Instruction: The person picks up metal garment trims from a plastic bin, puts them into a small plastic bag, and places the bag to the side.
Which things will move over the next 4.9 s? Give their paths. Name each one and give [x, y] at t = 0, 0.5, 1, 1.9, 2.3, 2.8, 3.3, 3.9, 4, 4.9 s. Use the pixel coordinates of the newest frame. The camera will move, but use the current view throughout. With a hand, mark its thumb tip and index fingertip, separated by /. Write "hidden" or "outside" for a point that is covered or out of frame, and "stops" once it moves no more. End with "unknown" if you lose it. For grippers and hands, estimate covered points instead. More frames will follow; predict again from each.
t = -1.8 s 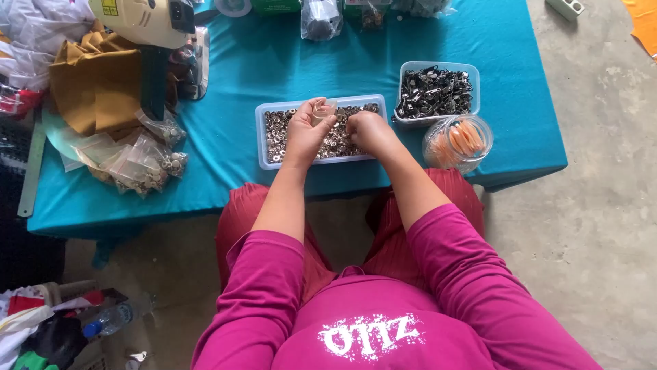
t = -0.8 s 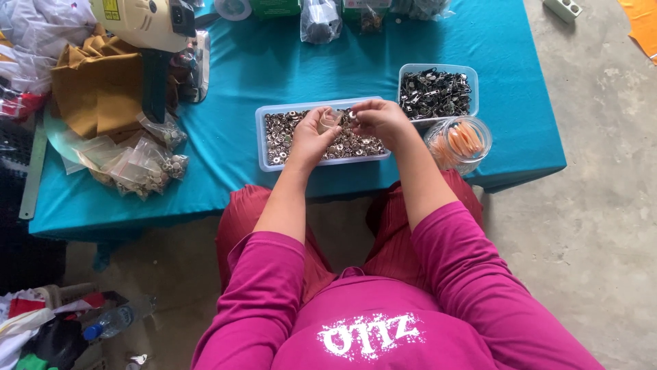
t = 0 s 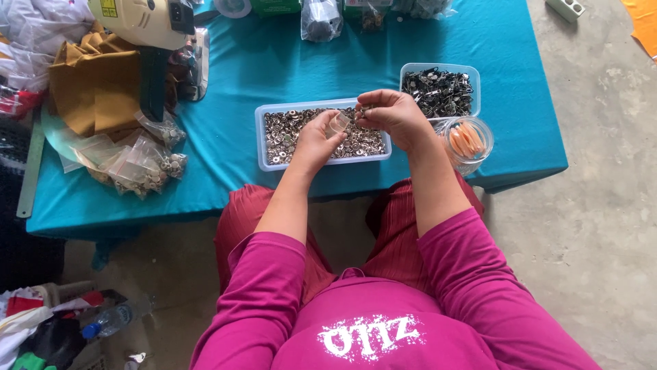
handful of silver metal trims: [360, 112] [352, 114] [349, 115] [348, 115] [350, 115] [348, 115] [346, 114] [346, 115] [347, 114] hidden
right hand: [363, 115]/[359, 98] [354, 117]/[349, 102] [354, 119]/[347, 105] [350, 120]/[342, 106] [352, 120]/[342, 110] [351, 119]/[343, 108] [349, 118]/[342, 107] [354, 117]/[343, 106] [355, 115]/[343, 105] [350, 115]/[330, 100]

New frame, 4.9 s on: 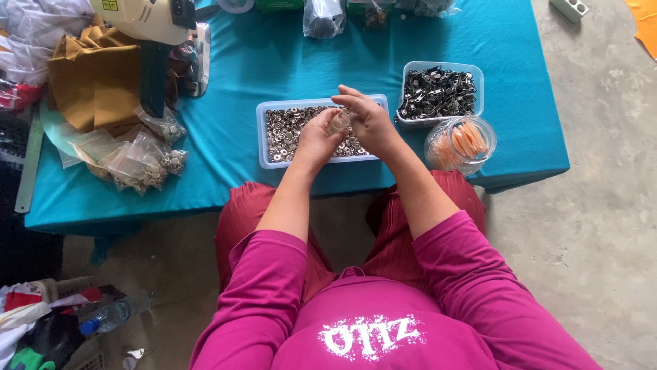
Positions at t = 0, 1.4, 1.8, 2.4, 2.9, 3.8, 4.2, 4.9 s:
left hand: [346, 134]/[344, 115] [348, 129]/[342, 109] [350, 136]/[347, 114] [350, 136]/[347, 115] [349, 135]/[346, 114] [349, 135]/[347, 114] [349, 134]/[345, 112] [349, 132]/[346, 101]
right hand: [353, 114]/[332, 99] [365, 116]/[357, 102] [361, 112]/[353, 102] [357, 114]/[349, 105] [357, 116]/[346, 108] [360, 110]/[345, 105] [355, 113]/[331, 102] [349, 108]/[352, 105]

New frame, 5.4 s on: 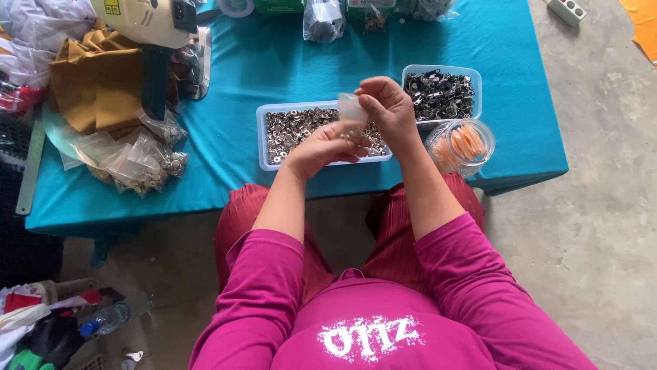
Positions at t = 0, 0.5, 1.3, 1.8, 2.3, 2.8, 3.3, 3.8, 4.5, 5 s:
small clear zip bag: [352, 114] [349, 110] [339, 113] [336, 112] [244, 102] [169, 140] stops
left hand: [357, 145]/[365, 123] [356, 134]/[360, 123] [335, 109]/[339, 109] [329, 111]/[333, 108] [240, 106]/[242, 97] [168, 143]/[165, 134] [184, 137]/[164, 129] [290, 118]/[285, 103] [297, 110]/[296, 94] [297, 109]/[296, 93]
right hand: [358, 94]/[361, 82] [357, 98]/[357, 105] [350, 104]/[347, 109] [344, 115]/[344, 113] [364, 121]/[359, 112] [365, 126]/[361, 117] [441, 114]/[445, 114] [478, 131]/[481, 131] [494, 130]/[491, 132] [462, 146]/[484, 129]

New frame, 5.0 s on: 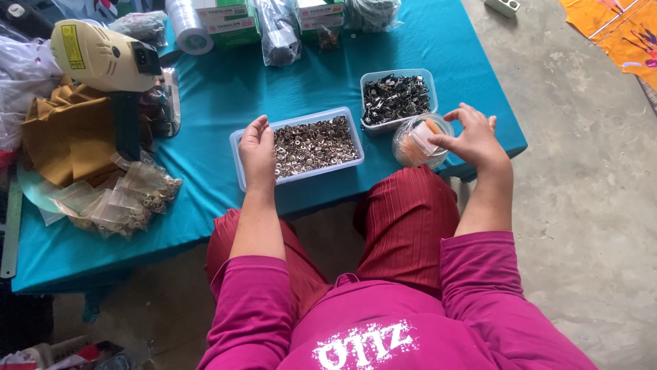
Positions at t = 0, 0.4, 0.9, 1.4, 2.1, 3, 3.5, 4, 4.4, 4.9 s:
small clear zip bag: [425, 137] [425, 134] [316, 127] [316, 136] [308, 132] [300, 133] [265, 120] [280, 130] [278, 131] [284, 132]
left hand: [270, 130]/[266, 115] [271, 128]/[267, 115] [332, 154]/[302, 106] [335, 148]/[311, 115] [322, 142]/[308, 120] [312, 139]/[301, 122] [284, 122]/[257, 104] [294, 134]/[277, 112] [292, 136]/[276, 115] [296, 137]/[282, 118]
right hand: [426, 139]/[443, 120] [426, 132]/[433, 132] [311, 124]/[316, 122] [313, 124]/[320, 130] [312, 112]/[316, 125] [305, 128]/[311, 137] [307, 161]/[301, 143] [319, 145]/[309, 145] [318, 135]/[311, 124] [314, 125]/[310, 119]

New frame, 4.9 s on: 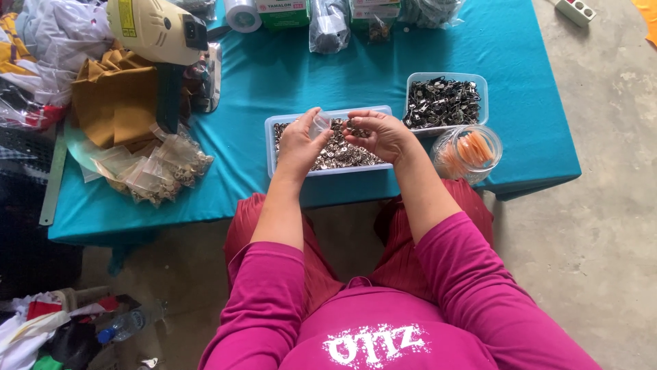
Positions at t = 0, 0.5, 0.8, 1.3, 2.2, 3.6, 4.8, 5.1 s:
small clear zip bag: [320, 124] [332, 133] [336, 135] stops
left hand: [332, 131]/[321, 109] [341, 143]/[335, 121] [344, 145]/[338, 123] [344, 144]/[338, 123] stops

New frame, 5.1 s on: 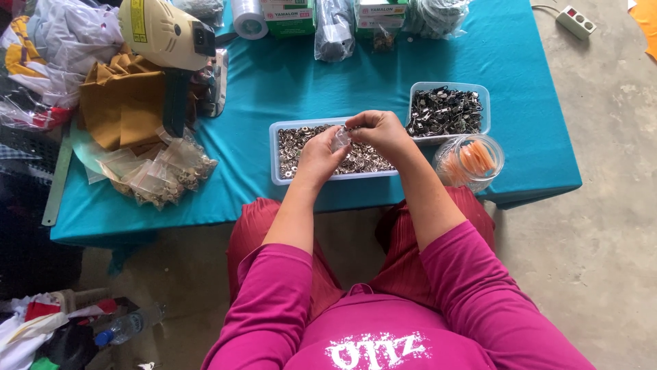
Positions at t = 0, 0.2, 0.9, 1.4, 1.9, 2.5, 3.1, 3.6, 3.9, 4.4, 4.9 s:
right hand: [352, 137]/[345, 121] [351, 136]/[346, 121] [353, 135]/[346, 122] [352, 137]/[345, 121] [352, 137]/[344, 126] [353, 129]/[347, 120] [356, 153]/[349, 150] [359, 133]/[357, 125] [360, 136]/[358, 126] [361, 127]/[359, 112] [359, 134]/[353, 119]

